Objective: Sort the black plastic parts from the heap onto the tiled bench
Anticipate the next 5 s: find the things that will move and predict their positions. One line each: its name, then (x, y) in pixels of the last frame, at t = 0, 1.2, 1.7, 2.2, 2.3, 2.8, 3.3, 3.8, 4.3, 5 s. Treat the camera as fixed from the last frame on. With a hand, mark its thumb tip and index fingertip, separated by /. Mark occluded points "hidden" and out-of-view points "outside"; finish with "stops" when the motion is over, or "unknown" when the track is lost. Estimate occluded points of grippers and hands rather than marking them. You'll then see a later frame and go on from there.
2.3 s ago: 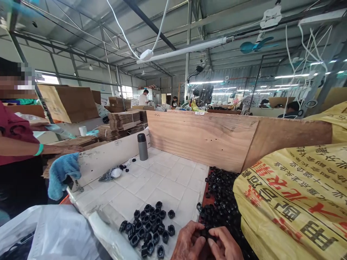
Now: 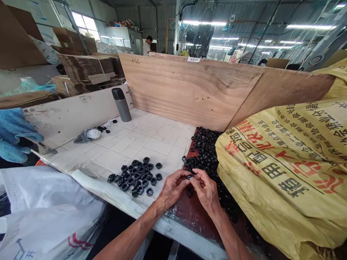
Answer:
right hand: (193, 178)/(192, 172) (192, 177)/(192, 178) (193, 179)/(191, 177) (193, 179)/(192, 176) (193, 179)/(192, 176) (195, 179)/(192, 177) (194, 176)/(191, 175) (193, 175)/(193, 186) (193, 178)/(191, 178) (191, 177)/(190, 182)

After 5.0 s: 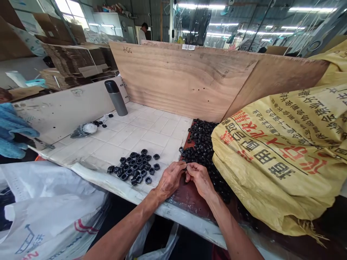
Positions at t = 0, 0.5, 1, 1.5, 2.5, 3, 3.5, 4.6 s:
black plastic cap: (185, 168) (175, 168) (164, 168) (164, 168) (164, 168) (164, 168) (164, 168) hidden
black plastic cap: (186, 180) (186, 180) (182, 176) (183, 172) (184, 170) stops
left hand: (182, 172)/(189, 167) (178, 177)/(181, 172) (183, 178)/(187, 172) (183, 177)/(183, 168) stops
right hand: (186, 165)/(186, 170) (202, 182)/(202, 179) (200, 178)/(198, 178) (189, 173)/(188, 168) (188, 170)/(189, 171) (187, 170)/(186, 166) stops

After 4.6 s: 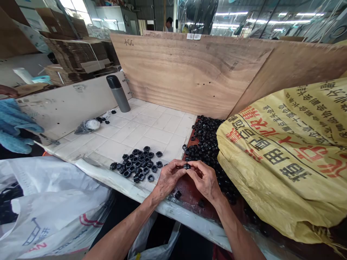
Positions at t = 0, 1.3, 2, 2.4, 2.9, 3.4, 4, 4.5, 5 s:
black plastic cap: (187, 166) (186, 167) (186, 166) (185, 165) (185, 165) (186, 171) (174, 166) (165, 163) (165, 163)
black plastic cap: (178, 195) (178, 195) (178, 195) (178, 195) (178, 195) (178, 195) (177, 196) (193, 170) (192, 167)
left hand: (188, 170)/(188, 166) (187, 170)/(187, 165) (185, 169)/(187, 165) (185, 168)/(186, 163) (186, 170)/(188, 165) (185, 173)/(189, 167) (169, 172)/(173, 167) (182, 165)/(187, 157) (183, 165)/(190, 160)
right hand: (189, 169)/(188, 166) (189, 168)/(188, 165) (188, 168)/(187, 167) (187, 168)/(186, 166) (188, 167)/(188, 168) (188, 168)/(188, 171) (180, 193)/(182, 195) (195, 170)/(194, 168) (196, 169)/(195, 167)

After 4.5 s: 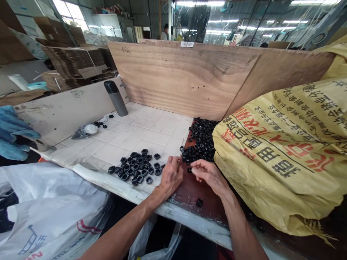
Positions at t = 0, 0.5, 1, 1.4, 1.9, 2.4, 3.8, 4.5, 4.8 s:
black plastic cap: (190, 170) (189, 167) (188, 165) (188, 163) stops
left hand: (180, 166)/(184, 158) (181, 165)/(188, 161) (186, 165)/(185, 161) stops
right hand: (192, 170)/(191, 168) (193, 169)/(192, 167) (191, 166)/(189, 162) (191, 164)/(191, 160) (190, 166)/(188, 162) (191, 165)/(188, 164) (189, 167)/(187, 165) (191, 162)/(191, 173) (187, 165)/(190, 171)

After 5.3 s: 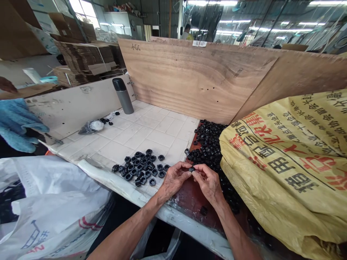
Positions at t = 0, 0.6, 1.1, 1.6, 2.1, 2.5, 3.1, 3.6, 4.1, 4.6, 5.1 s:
black plastic cap: (204, 211) (204, 211) (200, 209) (195, 208) (191, 206) (192, 192) (192, 173) (191, 173) stops
black plastic cap: hidden (193, 167) (193, 169) (192, 172) (185, 171) (185, 169) (190, 173) stops
left hand: (192, 172)/(192, 167) (164, 170)/(170, 168) (193, 173)/(198, 170) (195, 176)/(194, 169) (190, 174)/(184, 168) (189, 174)/(187, 166) (193, 177)/(191, 170) (193, 177)/(192, 170) (193, 177)/(192, 171) (191, 174)/(189, 168) (191, 175)/(189, 169)
right hand: (193, 171)/(193, 169) (203, 172)/(201, 171) (200, 209)/(197, 203) (199, 201)/(195, 206) (194, 213)/(188, 212) (195, 192)/(192, 191) (194, 175)/(193, 171) (195, 174)/(193, 173) (193, 171)/(193, 178) (193, 173)/(194, 179) (193, 172)/(192, 172)

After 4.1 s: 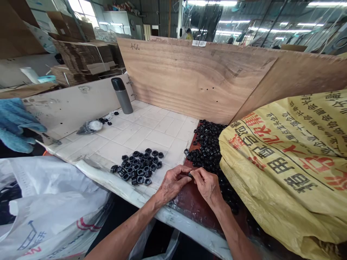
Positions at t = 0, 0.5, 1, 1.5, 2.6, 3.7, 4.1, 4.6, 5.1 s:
black plastic cap: (190, 174) (189, 171) (189, 172) hidden (157, 174) stops
left hand: (192, 178)/(192, 172) (190, 175)/(188, 168) (190, 175)/(189, 169) (164, 172)/(168, 170) (189, 173)/(194, 172) (187, 176)/(190, 167) (186, 174)/(190, 168) (187, 175)/(192, 168) (190, 174)/(188, 167)
right hand: (193, 171)/(193, 178) (192, 174)/(193, 179) (192, 173)/(191, 172) (197, 171)/(197, 167) (198, 170)/(197, 167) (194, 175)/(193, 170) (195, 174)/(195, 168) (196, 172)/(195, 165) (195, 171)/(193, 166)

